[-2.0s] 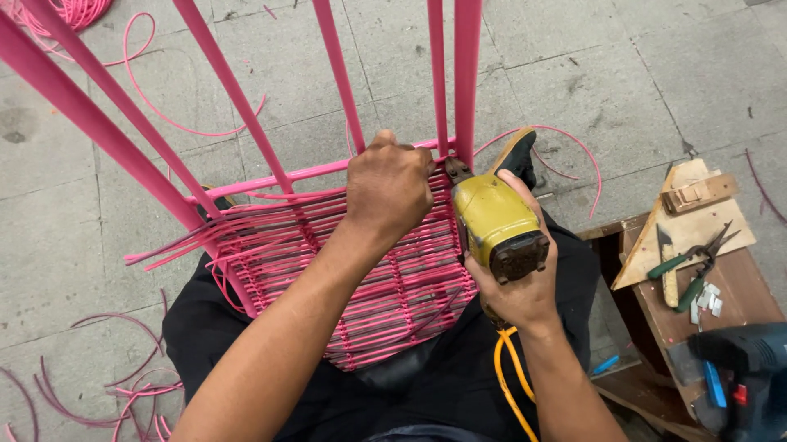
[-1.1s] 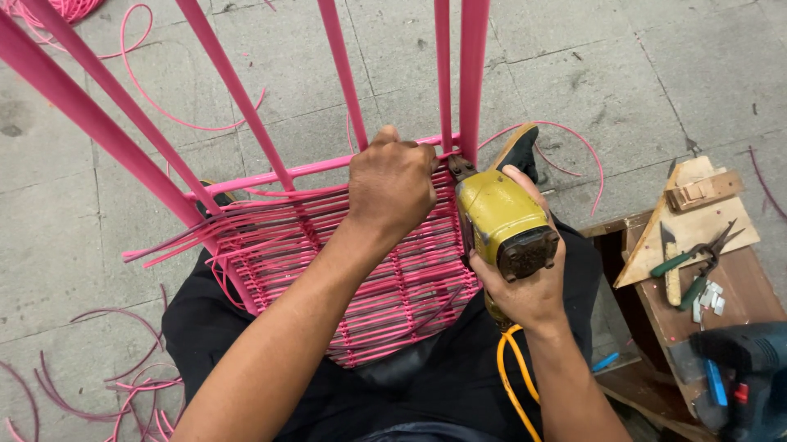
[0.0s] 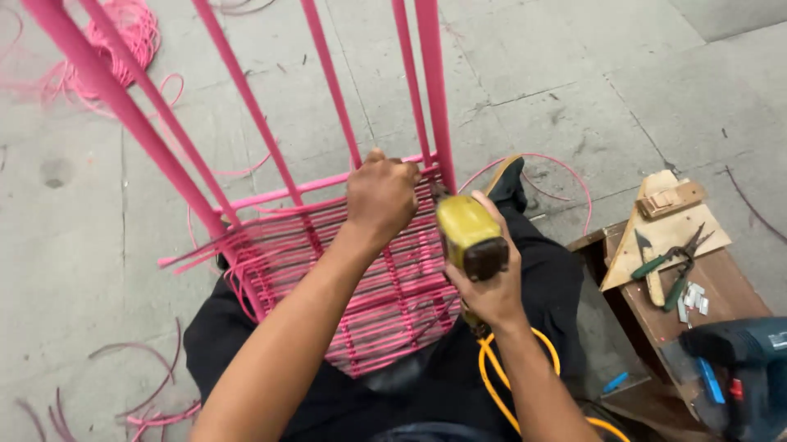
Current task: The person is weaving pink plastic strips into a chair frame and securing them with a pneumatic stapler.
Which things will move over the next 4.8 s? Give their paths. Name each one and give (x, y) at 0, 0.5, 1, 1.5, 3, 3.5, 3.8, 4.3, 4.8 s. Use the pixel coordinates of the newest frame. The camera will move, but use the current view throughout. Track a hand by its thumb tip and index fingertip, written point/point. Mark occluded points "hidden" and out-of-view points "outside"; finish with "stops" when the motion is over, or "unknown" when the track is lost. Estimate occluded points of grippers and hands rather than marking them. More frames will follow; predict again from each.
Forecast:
yellow pneumatic stapler: (470, 236) (501, 277) (442, 291) (394, 287) (392, 253) (384, 243) (394, 251) (388, 246) (385, 248)
pink woven chair frame: (342, 231) (348, 231) (339, 230) (335, 229) (333, 220) (335, 219) (336, 220) (337, 212) (339, 220)
left hand: (408, 182)/(411, 185) (390, 195)/(394, 189) (338, 206)/(345, 200) (343, 206)/(349, 199) (362, 186)/(357, 183) (361, 189)/(359, 186) (362, 194)/(359, 189) (357, 187)/(356, 186) (361, 194)/(355, 186)
right hand: (444, 266)/(471, 201) (473, 302)/(512, 234) (434, 319)/(460, 246) (399, 319)/(416, 246) (387, 281)/(417, 215) (380, 276)/(414, 210) (390, 283)/(423, 217) (384, 279)/(416, 214) (382, 278)/(412, 211)

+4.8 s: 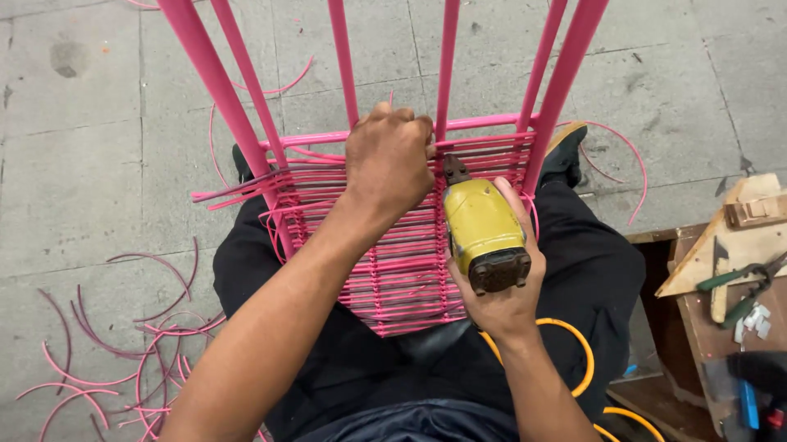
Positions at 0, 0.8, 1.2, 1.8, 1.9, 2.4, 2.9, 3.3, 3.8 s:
yellow pneumatic stapler: (483, 230) (482, 220) (476, 221) (466, 210) (464, 226) (478, 339) (470, 322) stops
pink woven chair frame: (400, 178) (398, 179) (399, 178) (398, 177) (397, 174) (402, 179) (412, 173) (413, 170) (427, 166)
left hand: (429, 151)/(423, 140) (425, 153)/(423, 142) (427, 155)/(424, 144) (427, 149)/(420, 143) (427, 151)/(419, 146) (424, 163)/(417, 153) (424, 150)/(437, 113) (427, 156)/(438, 95) (423, 198)/(433, 175)
right hand: (444, 254)/(498, 184) (442, 249)/(492, 173) (437, 249)/(488, 173) (441, 244)/(493, 170) (452, 277)/(488, 193) (446, 380)/(441, 325) (444, 163)/(453, 141) (451, 151)/(462, 142) (467, 189)/(473, 189)

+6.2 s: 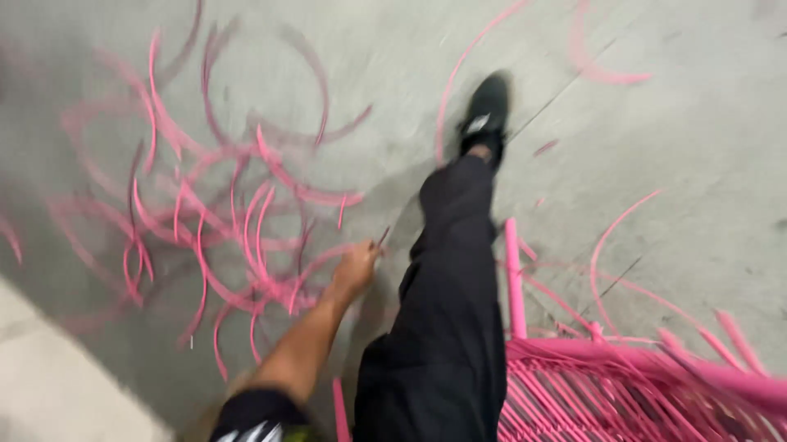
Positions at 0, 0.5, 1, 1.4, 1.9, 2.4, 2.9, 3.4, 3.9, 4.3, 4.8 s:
pink woven chair frame: (652, 381) (652, 381) (652, 381) (652, 381) (652, 381) (652, 381) (652, 381) (652, 381) (658, 386) (666, 385) (664, 392)
long dark purple plastic strip: (357, 249) outside outside outside outside outside outside outside outside outside outside
left hand: (376, 248)/(372, 247) outside unknown

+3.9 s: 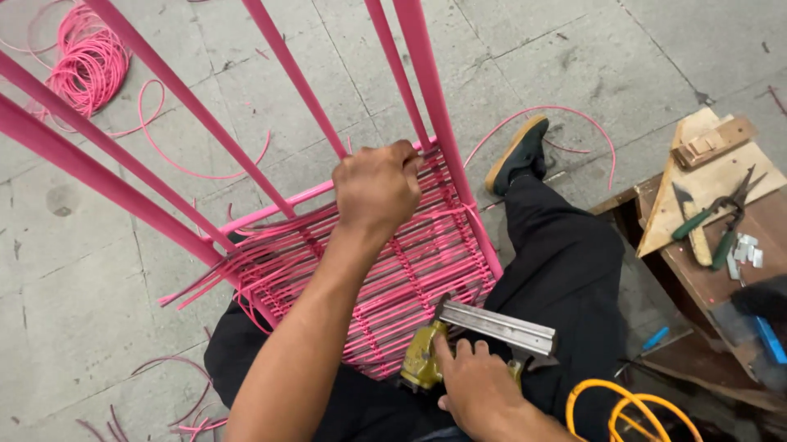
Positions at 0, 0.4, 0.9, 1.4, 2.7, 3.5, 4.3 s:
yellow pneumatic stapler: (467, 356) (460, 346) (487, 210) (470, 208) (478, 211) (510, 283) (456, 360)
long dark purple plastic strip: (301, 222) (291, 223) (284, 229) (279, 226) (278, 231) (294, 227) (293, 231)
left hand: (418, 156)/(413, 157) (415, 155)/(409, 155) (398, 165)/(403, 163) (398, 164)/(399, 163) (398, 164)/(400, 163) (393, 173)/(392, 174) (403, 173)/(391, 178)
right hand: (440, 404)/(435, 335) (457, 380)/(450, 316) (462, 242)/(476, 212) (451, 244)/(455, 228) (456, 242)/(462, 216) (491, 310)/(493, 284) (440, 166)/(436, 183)

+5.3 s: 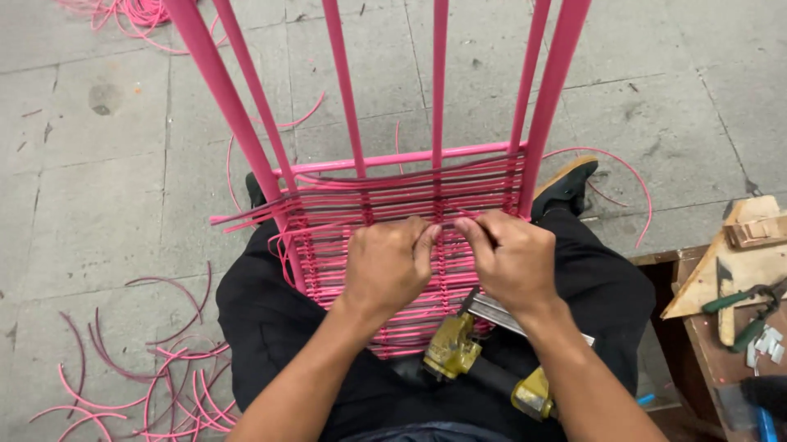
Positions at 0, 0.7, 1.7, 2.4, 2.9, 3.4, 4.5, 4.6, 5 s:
yellow pneumatic stapler: (489, 359) (489, 359) (489, 359) (489, 359) (489, 359) (493, 347) (474, 229) stops
short purple plastic strip piece: (445, 225) (434, 170) hidden hidden hidden hidden hidden hidden hidden
left hand: (440, 231)/(429, 240) (416, 176)/(421, 159) (425, 162)/(418, 164) (426, 160)/(423, 152) (428, 155)/(421, 159) (433, 160)/(423, 158) stops
right hand: (459, 219)/(470, 220) (446, 170)/(434, 178) (463, 298)/(455, 305) (443, 150)/(450, 145) (461, 190)/(487, 153) (467, 378)/(479, 310) (447, 258)/(455, 270) (443, 260)/(451, 270) (442, 261)/(447, 271)

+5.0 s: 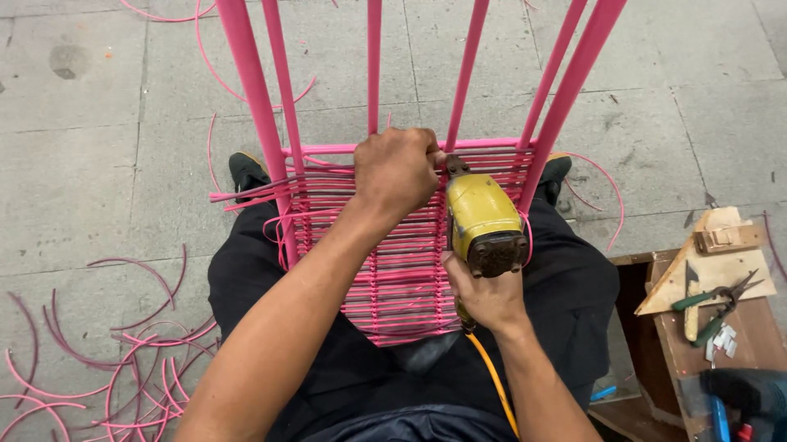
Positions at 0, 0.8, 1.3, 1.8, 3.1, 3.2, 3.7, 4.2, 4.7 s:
yellow pneumatic stapler: (482, 221) (471, 223) (484, 352) stops
long dark purple plastic strip: (364, 169) (372, 173) (378, 178) (378, 169) (385, 142) (385, 144) (386, 164) (377, 162) (382, 168)
short purple plastic strip piece: hidden hidden hidden (438, 159) (543, 255) (540, 255) (538, 258) (532, 260) (529, 263)
left hand: (444, 155)/(433, 155) (441, 156)/(430, 155) (443, 170)/(433, 164) (436, 166)/(432, 156) (427, 164)/(435, 155) (408, 165)/(410, 156) (452, 172)/(452, 147) (403, 144)/(416, 134) (370, 177)/(370, 166)
right hand: (445, 254)/(449, 264) (444, 258)/(455, 222) (449, 379)/(455, 321) (440, 151)/(439, 178) (575, 254)/(568, 258) (572, 253)/(565, 258) (564, 255)/(558, 259) (551, 258)/(544, 260) (550, 259)/(541, 262)

